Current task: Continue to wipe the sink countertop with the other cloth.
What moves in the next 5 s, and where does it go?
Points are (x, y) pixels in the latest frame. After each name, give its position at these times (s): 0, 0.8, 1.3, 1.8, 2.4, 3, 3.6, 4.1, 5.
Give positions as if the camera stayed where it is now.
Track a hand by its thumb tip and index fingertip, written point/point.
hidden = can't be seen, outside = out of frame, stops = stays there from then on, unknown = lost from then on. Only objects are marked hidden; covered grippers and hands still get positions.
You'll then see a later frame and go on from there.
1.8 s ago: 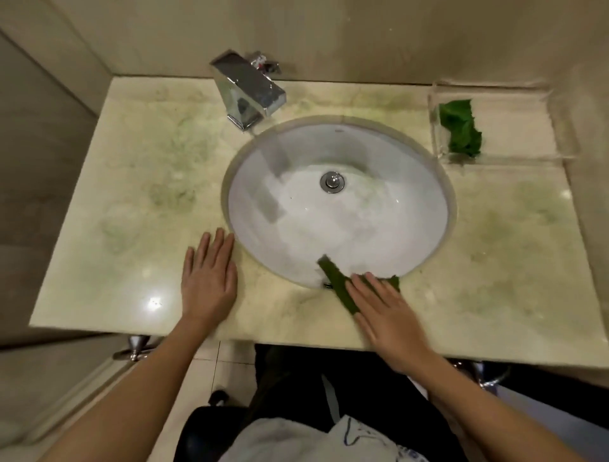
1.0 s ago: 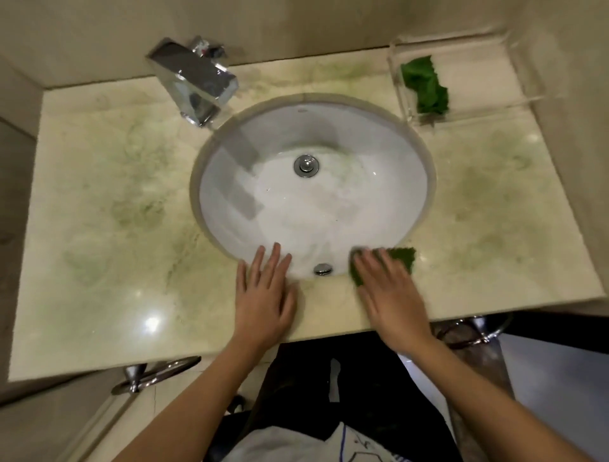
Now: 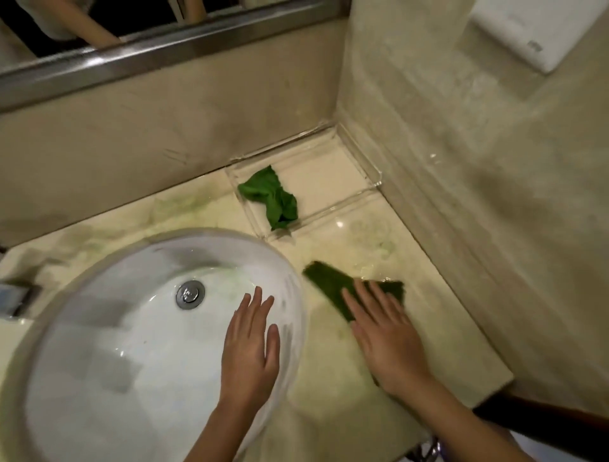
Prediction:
dark green cloth: (350, 291) (358, 256) (385, 239) (367, 265) (411, 324) (400, 307) (414, 291) (373, 219) (333, 232)
left hand: (273, 325)/(272, 298) (303, 254)/(313, 234) (324, 247)/(337, 231) (315, 252)/(324, 235) (347, 243)/(352, 221) (341, 245)/(350, 228) (327, 253)/(337, 234) (286, 268)/(297, 254) (271, 273)/(281, 262)
right hand: (355, 320)/(349, 291) (358, 280)/(360, 255) (377, 257)/(387, 236) (345, 287)/(354, 261) (406, 349)/(411, 319) (373, 328)/(385, 298) (408, 314)/(416, 288) (354, 233)/(365, 213) (316, 253)/(322, 228)

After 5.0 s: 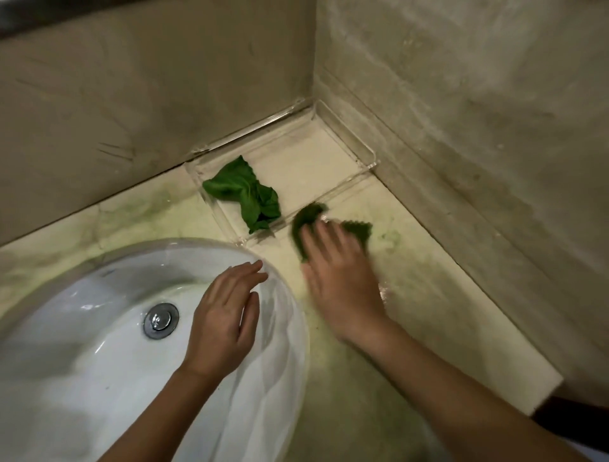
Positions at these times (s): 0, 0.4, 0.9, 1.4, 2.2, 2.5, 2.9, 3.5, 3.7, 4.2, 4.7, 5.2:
dark green cloth: (325, 231) (361, 203) (440, 280) (479, 331) (333, 299) (316, 241) (318, 360) (327, 376) (327, 246) (347, 365) (322, 330) (144, 234)
left hand: (253, 290)/(265, 274) (313, 249)/(320, 236) (340, 234)/(341, 215) (337, 234)/(340, 212) (262, 291)/(284, 269) (230, 306)/(250, 286) (234, 309)/(250, 285) (237, 319)/(251, 290) (241, 315)/(253, 286) (230, 325)/(241, 299) (193, 328)/(207, 304) (46, 296)/(50, 271)
right hand: (308, 258)/(311, 227) (352, 223)/(357, 204) (429, 304)/(433, 275) (473, 365)/(478, 328) (331, 332)/(330, 293) (313, 264)/(311, 239) (315, 394)/(297, 352) (320, 416)/(302, 370) (327, 269)/(320, 239) (340, 404)/(318, 328) (319, 333)/(300, 299) (128, 228)/(119, 196)

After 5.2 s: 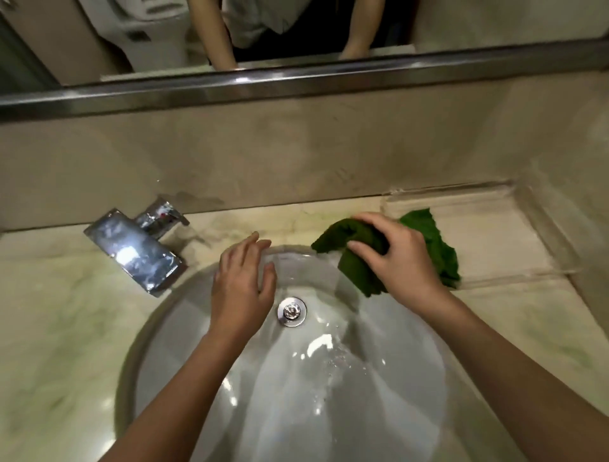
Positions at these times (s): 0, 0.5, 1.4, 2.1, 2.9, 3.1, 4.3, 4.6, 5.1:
dark green cloth: (356, 250) (333, 218) (358, 223) (301, 220) (305, 224) (313, 225) (227, 223) (276, 219) (271, 225)
left hand: (269, 263)/(268, 244) (235, 230)/(232, 219) (235, 232)/(232, 219) (236, 231)/(234, 220) (235, 231)/(234, 220) (234, 234)/(234, 226) (116, 285)/(118, 265) stops
right hand: (348, 241)/(350, 213) (311, 215)/(328, 201) (346, 231)/(350, 214) (289, 237)/(287, 211) (293, 239)/(287, 220) (302, 233)/(301, 220) (206, 253)/(200, 230) (270, 232)/(262, 213) (274, 241)/(256, 221)

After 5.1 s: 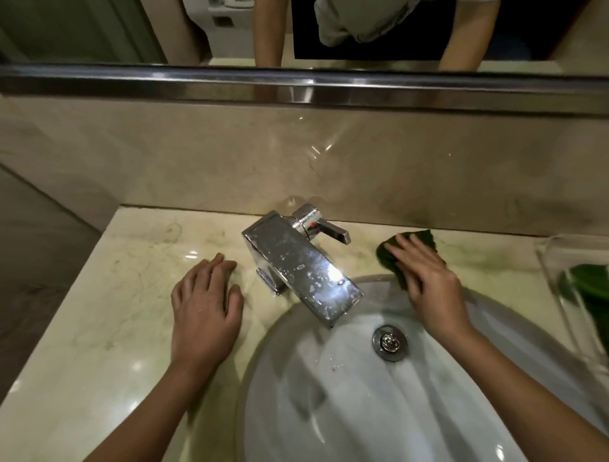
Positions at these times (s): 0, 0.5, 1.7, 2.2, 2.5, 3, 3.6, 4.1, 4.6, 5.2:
dark green cloth: (404, 252) (351, 331) (291, 311) (283, 322) (300, 302) (230, 325) (238, 288) (226, 364) (253, 347) (246, 377)
left hand: (235, 288)/(234, 266) (168, 301)/(177, 277) (153, 305)/(165, 281) (152, 307)/(164, 281) (154, 305)/(166, 281) (142, 303)/(155, 279) (142, 306)/(159, 280) (144, 305)/(156, 281) (146, 303)/(157, 279) (130, 382)/(154, 336)
right hand: (402, 270)/(388, 244) (350, 350)/(330, 325) (267, 338)/(248, 314) (260, 355)/(241, 334) (277, 332)/(258, 313) (175, 364)/(176, 332) (189, 316)/(188, 289) (176, 416)/(170, 388) (208, 383)/(202, 362) (229, 402)/(212, 398)

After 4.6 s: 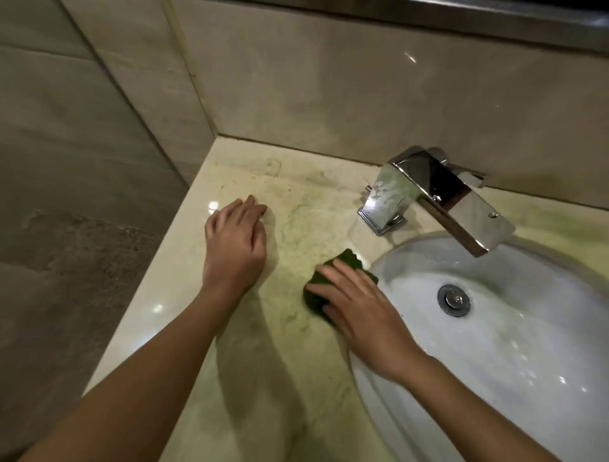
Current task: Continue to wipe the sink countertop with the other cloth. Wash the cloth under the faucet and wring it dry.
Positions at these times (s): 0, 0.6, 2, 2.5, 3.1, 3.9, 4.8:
dark green cloth: (337, 282) (342, 303) outside outside outside outside hidden
bright green cloth: hidden outside outside outside outside (436, 299) (440, 286)
left hand: (258, 224)/(263, 206) (280, 280)/(279, 251) outside outside/(606, 245) outside (429, 291)/(423, 287) (419, 284)/(424, 274)
right hand: (324, 299)/(311, 282) (362, 310)/(345, 306) outside outside outside (503, 218)/(502, 200) (472, 278)/(454, 289)

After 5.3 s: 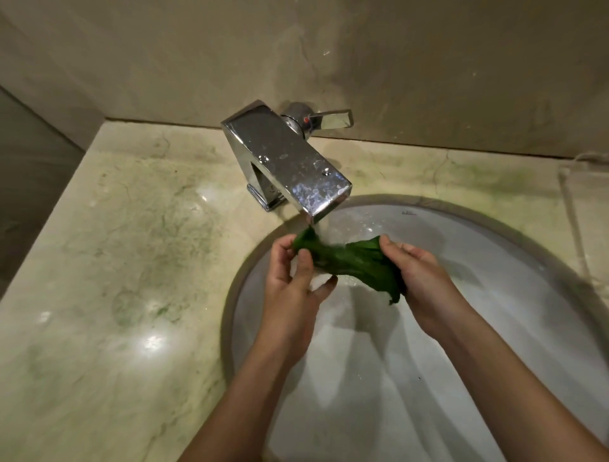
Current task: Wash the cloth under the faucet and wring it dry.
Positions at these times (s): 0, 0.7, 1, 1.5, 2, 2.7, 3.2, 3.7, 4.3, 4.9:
bright green cloth: (350, 262) (342, 275) (334, 280) (344, 281) (335, 277) (327, 275) (319, 268) (326, 275) (328, 274) (334, 272)
left hand: (312, 248)/(315, 243) (323, 260)/(317, 254) (293, 236)/(317, 238) (323, 242)/(349, 250) (311, 246)/(323, 243) (318, 239)/(339, 251) (306, 229)/(325, 237) (322, 241)/(339, 253) (314, 235)/(336, 249) (322, 229)/(336, 246)
right hand: (375, 235)/(365, 251) (344, 236)/(336, 246) (339, 234)/(348, 251) (335, 215)/(339, 240) (358, 230)/(340, 246) (327, 219)/(326, 233) (327, 214)/(325, 226) (331, 218)/(332, 232) (327, 222)/(336, 240) (333, 229)/(333, 248)

